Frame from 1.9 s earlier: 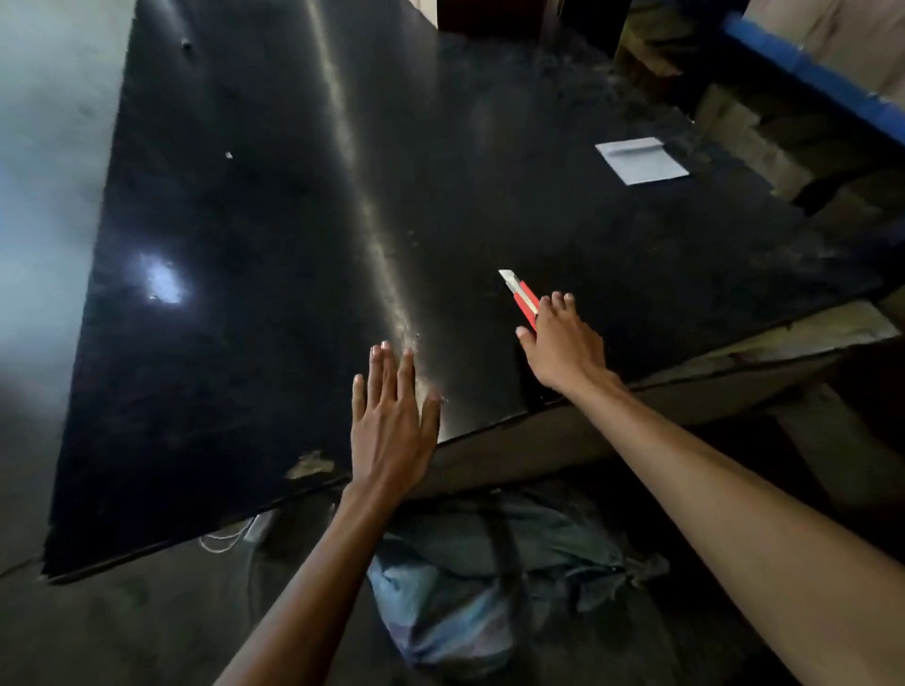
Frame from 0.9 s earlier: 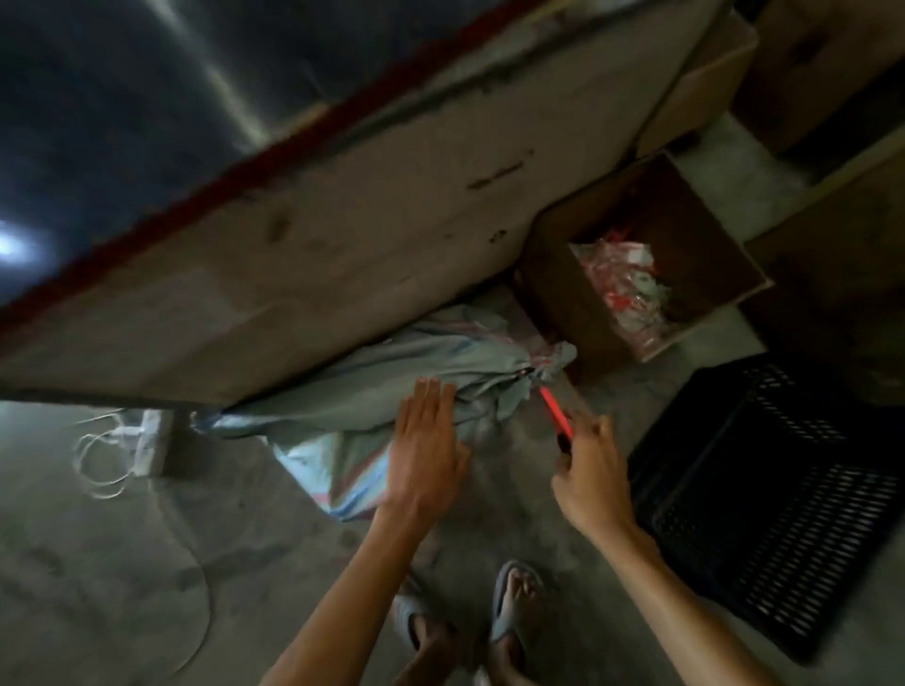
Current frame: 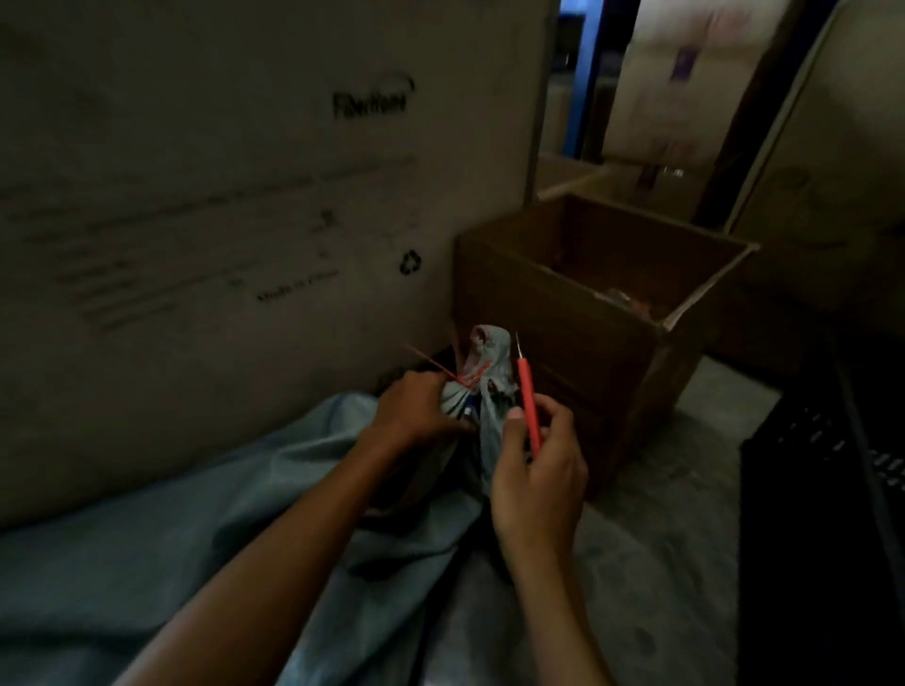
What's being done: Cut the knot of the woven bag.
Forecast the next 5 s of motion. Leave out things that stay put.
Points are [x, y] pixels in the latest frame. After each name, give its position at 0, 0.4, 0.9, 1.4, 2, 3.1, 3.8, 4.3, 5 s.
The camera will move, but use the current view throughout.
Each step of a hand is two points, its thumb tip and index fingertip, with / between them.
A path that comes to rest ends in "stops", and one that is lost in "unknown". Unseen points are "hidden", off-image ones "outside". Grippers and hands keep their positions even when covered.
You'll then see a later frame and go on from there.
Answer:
red utility knife: [527, 399] [351, 246] [421, 371] [445, 442] [446, 442] [466, 457] [457, 424] [455, 423] [463, 447]
green striped woven bag: [339, 530] [261, 573] [243, 577] [249, 605] [247, 600] [273, 600] [267, 593] [267, 599] [282, 593]
left hand: [477, 426]/[456, 395] [374, 384]/[352, 375] [302, 341]/[342, 358] [307, 343]/[331, 427] [303, 329]/[338, 394] [329, 358]/[393, 382] [353, 362]/[373, 383] [357, 359]/[380, 395] [363, 362]/[379, 415]
right hand: [514, 410]/[524, 393] [379, 278]/[379, 264] [438, 381]/[433, 351] [450, 467]/[454, 437] [447, 473]/[473, 425] [463, 473]/[484, 449] [495, 435]/[495, 497] [494, 436]/[495, 512] [496, 473]/[511, 535]

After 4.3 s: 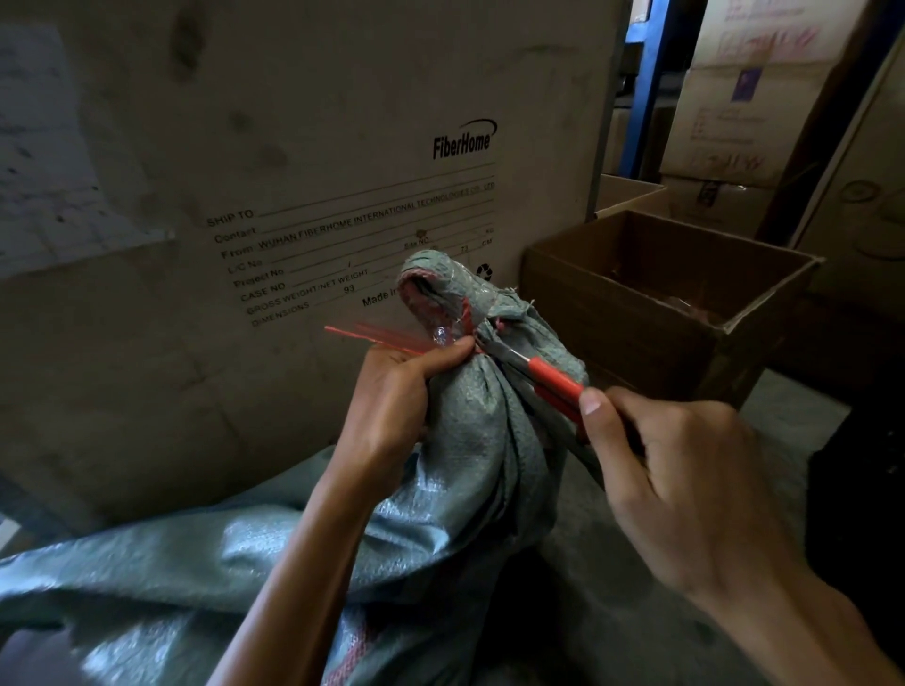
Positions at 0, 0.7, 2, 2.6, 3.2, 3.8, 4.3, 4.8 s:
red utility knife: [556, 380] [562, 395] [592, 417] [571, 416] [571, 416] [576, 416] [572, 414] [579, 406]
green striped woven bag: [396, 521] [412, 518] [416, 519] [410, 519] [417, 518] [431, 520] [427, 518] [438, 516]
left hand: [472, 340]/[492, 365] [477, 342]/[495, 377] [483, 339]/[498, 356] [478, 322]/[481, 376] [482, 325]/[459, 393] [487, 325]/[497, 373] [476, 327]/[481, 364] [482, 327]/[486, 372]
right hand: [586, 389]/[582, 450] [588, 413]/[596, 463] [581, 436]/[609, 425] [552, 441]/[588, 414] [559, 436]/[593, 423] [564, 434]/[597, 420] [563, 426]/[582, 422] [568, 422]/[597, 406]

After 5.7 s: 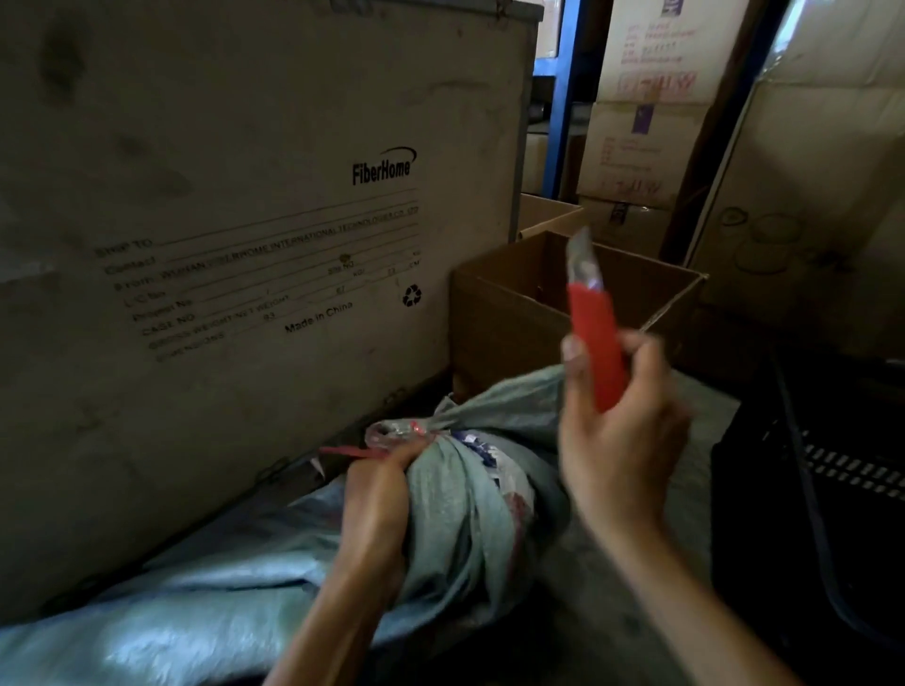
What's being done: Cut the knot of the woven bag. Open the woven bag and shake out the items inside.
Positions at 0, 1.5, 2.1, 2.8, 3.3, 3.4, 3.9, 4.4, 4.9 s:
red utility knife: [595, 328] [534, 358] [483, 397] [595, 335] [591, 362] [615, 342] [572, 423] outside outside
green striped woven bag: [403, 559] [369, 551] [376, 554] [352, 553] [405, 593] [405, 600] [370, 611] outside [351, 642]
left hand: [430, 427]/[449, 437] [379, 342]/[407, 359] [387, 333]/[407, 353] [354, 329]/[408, 373] [482, 408]/[484, 391] [468, 405]/[484, 390] [444, 427]/[443, 392] [433, 458]/[427, 458] [421, 416]/[452, 433]
right hand: [564, 349]/[587, 358] [534, 388]/[515, 409] [489, 417]/[483, 449] [561, 373]/[552, 403] [531, 376]/[521, 374] [550, 365]/[530, 353] [548, 409]/[548, 413] outside [541, 438]/[517, 418]

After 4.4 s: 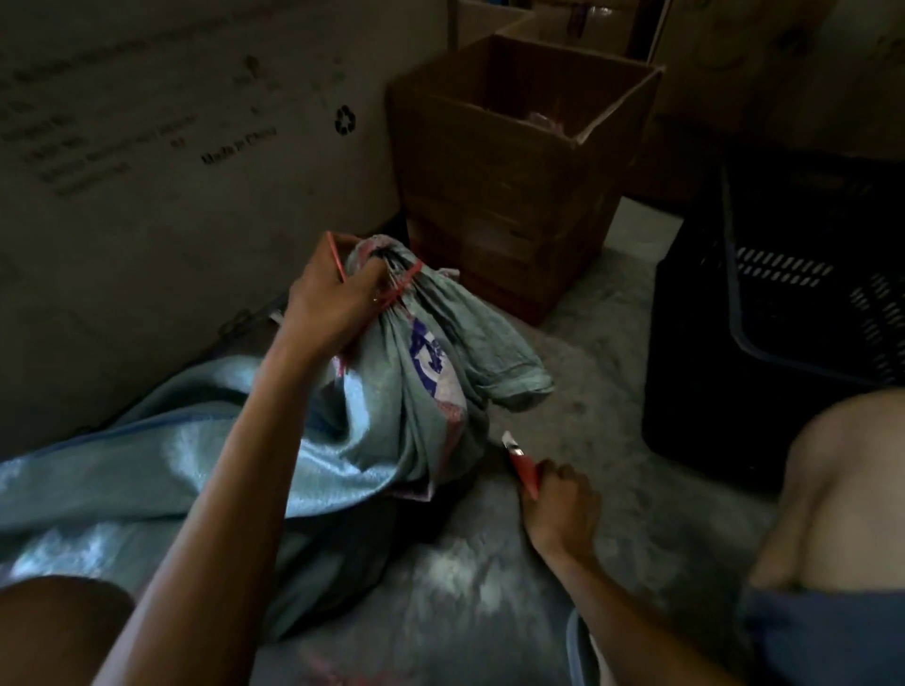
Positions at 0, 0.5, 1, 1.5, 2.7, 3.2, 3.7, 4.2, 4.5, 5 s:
green striped woven bag: [332, 446] [332, 409] [312, 376] [294, 350] [289, 317] [300, 274] [293, 305] [254, 245] [272, 274] [300, 292]
left hand: [383, 253]/[378, 256] [360, 198]/[398, 225] [337, 205]/[348, 232] [249, 165]/[305, 160] [198, 144]/[265, 155] [217, 123]/[255, 143] [178, 195]/[223, 161] [157, 82]/[234, 105] [11, 70]/[77, 111] [220, 144]/[182, 112]
right hand: [525, 483]/[540, 479] [488, 224]/[462, 206] [415, 103]/[429, 69] [400, 92]/[377, 97] [438, 54]/[447, 8] [362, 108]/[355, 100] outside [296, 34]/[280, 48] [444, 26]/[429, 30] [320, 12]/[329, 23]

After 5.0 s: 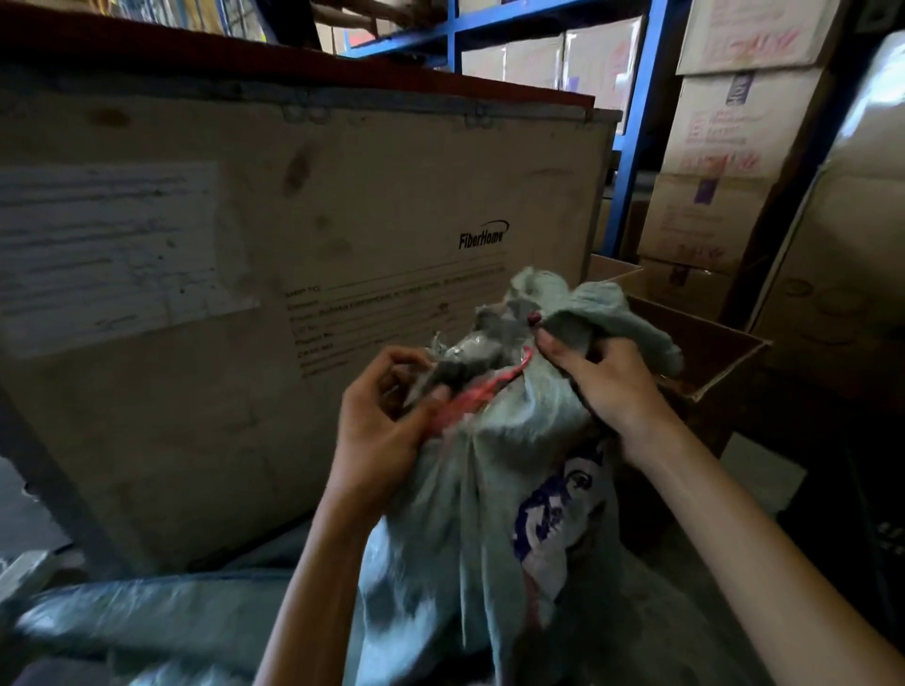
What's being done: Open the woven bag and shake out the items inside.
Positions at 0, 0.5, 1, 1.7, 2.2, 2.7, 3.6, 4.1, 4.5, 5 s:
green striped woven bag: [474, 509] [509, 499] [491, 550] [496, 376] hidden hidden outside outside outside outside
left hand: [448, 396]/[435, 377] [394, 374]/[403, 383] [423, 443]/[434, 459] [447, 337]/[467, 324] unknown
right hand: [533, 335]/[534, 337] [620, 364]/[591, 365] [585, 469]/[564, 464] [605, 333]/[597, 342] unknown

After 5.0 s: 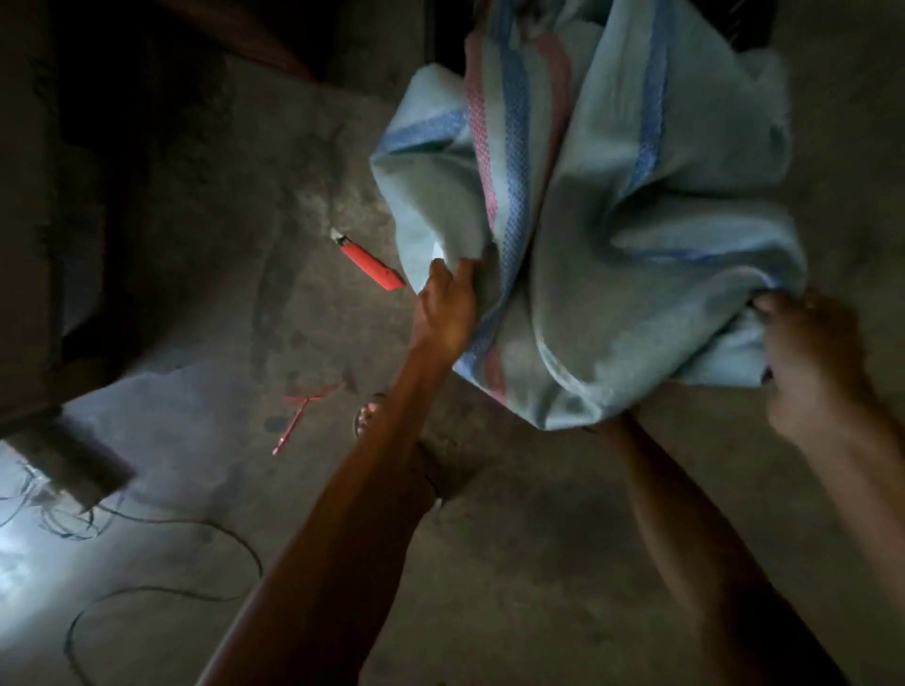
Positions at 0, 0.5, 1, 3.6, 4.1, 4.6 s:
green striped woven bag: [587, 212] [573, 194] [570, 204] hidden hidden hidden
left hand: [463, 260]/[472, 276] [394, 300]/[401, 296] [471, 300]/[479, 315] unknown
right hand: [750, 291]/[738, 299] [673, 280]/[690, 260] [710, 290]/[694, 310] unknown

